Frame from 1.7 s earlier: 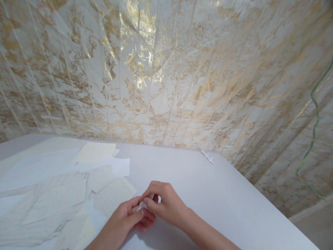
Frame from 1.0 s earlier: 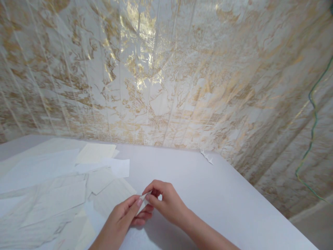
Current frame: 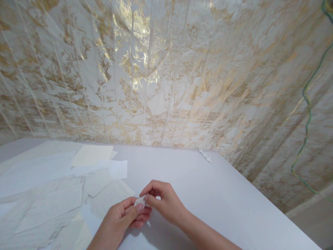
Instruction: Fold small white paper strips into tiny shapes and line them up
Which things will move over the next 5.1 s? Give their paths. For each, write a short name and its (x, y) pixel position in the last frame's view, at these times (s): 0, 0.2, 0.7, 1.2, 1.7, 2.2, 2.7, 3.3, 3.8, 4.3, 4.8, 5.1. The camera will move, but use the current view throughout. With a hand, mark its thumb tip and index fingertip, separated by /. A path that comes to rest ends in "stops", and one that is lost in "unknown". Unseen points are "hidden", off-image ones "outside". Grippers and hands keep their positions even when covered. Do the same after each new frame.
small folded white paper piece: (140, 202) (141, 201) (141, 201) (143, 201) (144, 206) (143, 210) (143, 202) (144, 206) (141, 209) stops
left hand: (147, 202)/(146, 207) (146, 200)/(147, 206) (146, 201)/(146, 210) (145, 201)/(146, 211) (146, 205)/(151, 210) (149, 204)/(151, 215) (145, 207)/(144, 206) (141, 216)/(141, 218) (139, 209)/(135, 218) stops
right hand: (146, 200)/(140, 199) (144, 198)/(143, 197) (138, 201)/(146, 201) (150, 179)/(153, 190) (137, 198)/(147, 200) (137, 198)/(145, 204) (144, 191)/(151, 198) (148, 203)/(145, 202) (143, 211)/(145, 209) (142, 214)/(142, 207) (142, 212)/(144, 210) (143, 213)/(144, 212)

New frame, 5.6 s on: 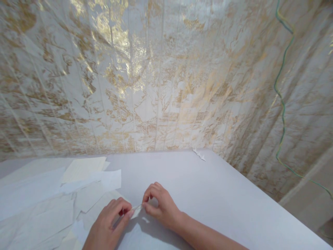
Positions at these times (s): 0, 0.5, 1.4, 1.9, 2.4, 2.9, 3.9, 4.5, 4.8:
small folded white paper piece: (136, 210) (135, 204) (135, 212) (134, 210) (134, 210) (134, 209) (134, 209) (137, 207) (138, 205)
left hand: (133, 210)/(129, 220) (133, 207)/(130, 213) (135, 210)/(128, 222) (135, 210)/(130, 220) (133, 207)/(127, 218) (133, 207)/(128, 215) (133, 208)/(130, 215) (134, 206)/(132, 214) (137, 209)/(133, 217)
right hand: (145, 205)/(146, 207) (134, 206)/(140, 208) (137, 209)/(138, 210) (138, 207)/(139, 209) (136, 207)/(139, 209) (138, 209)/(140, 214) (131, 209)/(136, 215) (134, 206)/(140, 213) (135, 205)/(141, 210)

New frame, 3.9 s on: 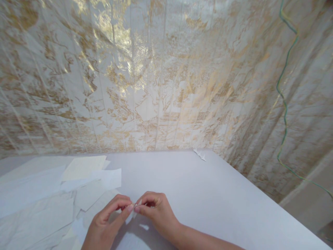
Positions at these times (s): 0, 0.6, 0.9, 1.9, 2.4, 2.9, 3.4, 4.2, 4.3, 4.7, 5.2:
small folded white paper piece: (134, 208) (137, 206) (138, 204) (136, 205) (139, 201) (137, 200) (132, 203) (133, 203) stops
left hand: (133, 207)/(130, 214) (134, 205)/(132, 213) (137, 209)/(133, 217) (134, 207)/(129, 216) (138, 208)/(134, 222) (138, 209)/(130, 223) (132, 205)/(128, 210) (132, 207)/(127, 212) (132, 206)/(127, 214) (132, 202)/(128, 211) (133, 199)/(129, 213)
right hand: (131, 209)/(136, 214) (134, 205)/(140, 212) (135, 204)/(141, 210) (134, 207)/(139, 215) (139, 199)/(146, 209) (137, 194)/(140, 200) (131, 203)/(133, 208) (130, 203)/(133, 210) (130, 203)/(132, 210) (130, 204)/(128, 207) (132, 203)/(130, 206)

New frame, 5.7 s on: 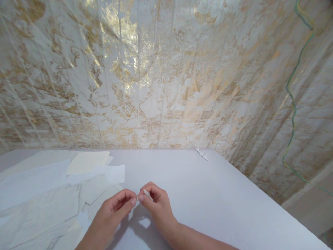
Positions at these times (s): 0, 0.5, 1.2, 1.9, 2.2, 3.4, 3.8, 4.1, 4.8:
small folded white paper piece: (139, 196) (140, 196) (139, 197) (140, 200) (140, 196) (135, 201) (138, 199) (137, 199) (136, 195)
left hand: (138, 198)/(134, 206) (139, 197)/(136, 205) (139, 197)/(135, 205) (137, 205)/(133, 215) (137, 198)/(135, 203) (134, 195)/(126, 210) (138, 202)/(130, 211) (137, 200)/(131, 212) (135, 197)/(131, 200)
right hand: (138, 196)/(140, 202) (138, 197)/(140, 201) (138, 198)/(139, 201) (139, 197)/(141, 204) (139, 195)/(138, 201) (137, 200)/(139, 202) (137, 199)/(144, 194) (137, 196)/(143, 190) (136, 196)/(143, 198)

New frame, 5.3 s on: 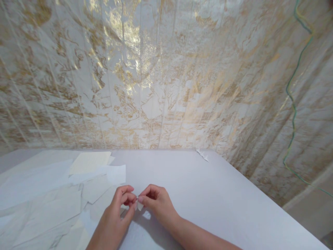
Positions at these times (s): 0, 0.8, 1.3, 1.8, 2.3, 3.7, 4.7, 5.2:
small folded white paper piece: (139, 203) (140, 203) (138, 201) (139, 196) (138, 198) (139, 205) (199, 168) (211, 160)
left hand: (136, 199)/(131, 192) (143, 205)/(137, 218) (141, 203)/(137, 216) (139, 200)/(137, 209) (139, 202)/(137, 211) (141, 205)/(143, 214) unknown
right hand: (135, 199)/(140, 200) (146, 186)/(144, 200) (138, 195)/(143, 205) (143, 189)/(144, 190) (141, 192)/(137, 199) (139, 200)/(140, 202) unknown

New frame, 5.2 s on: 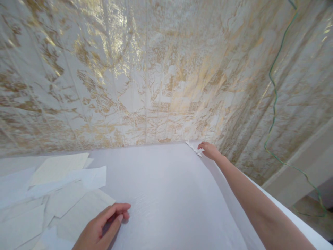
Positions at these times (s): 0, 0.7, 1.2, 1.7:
left hand: (123, 212)/(128, 209) (73, 217)/(78, 193) (69, 218)/(72, 198) (67, 216)/(73, 205)
right hand: (197, 150)/(197, 146) (132, 210)/(120, 208) (136, 207)/(123, 205) (135, 207)/(123, 205)

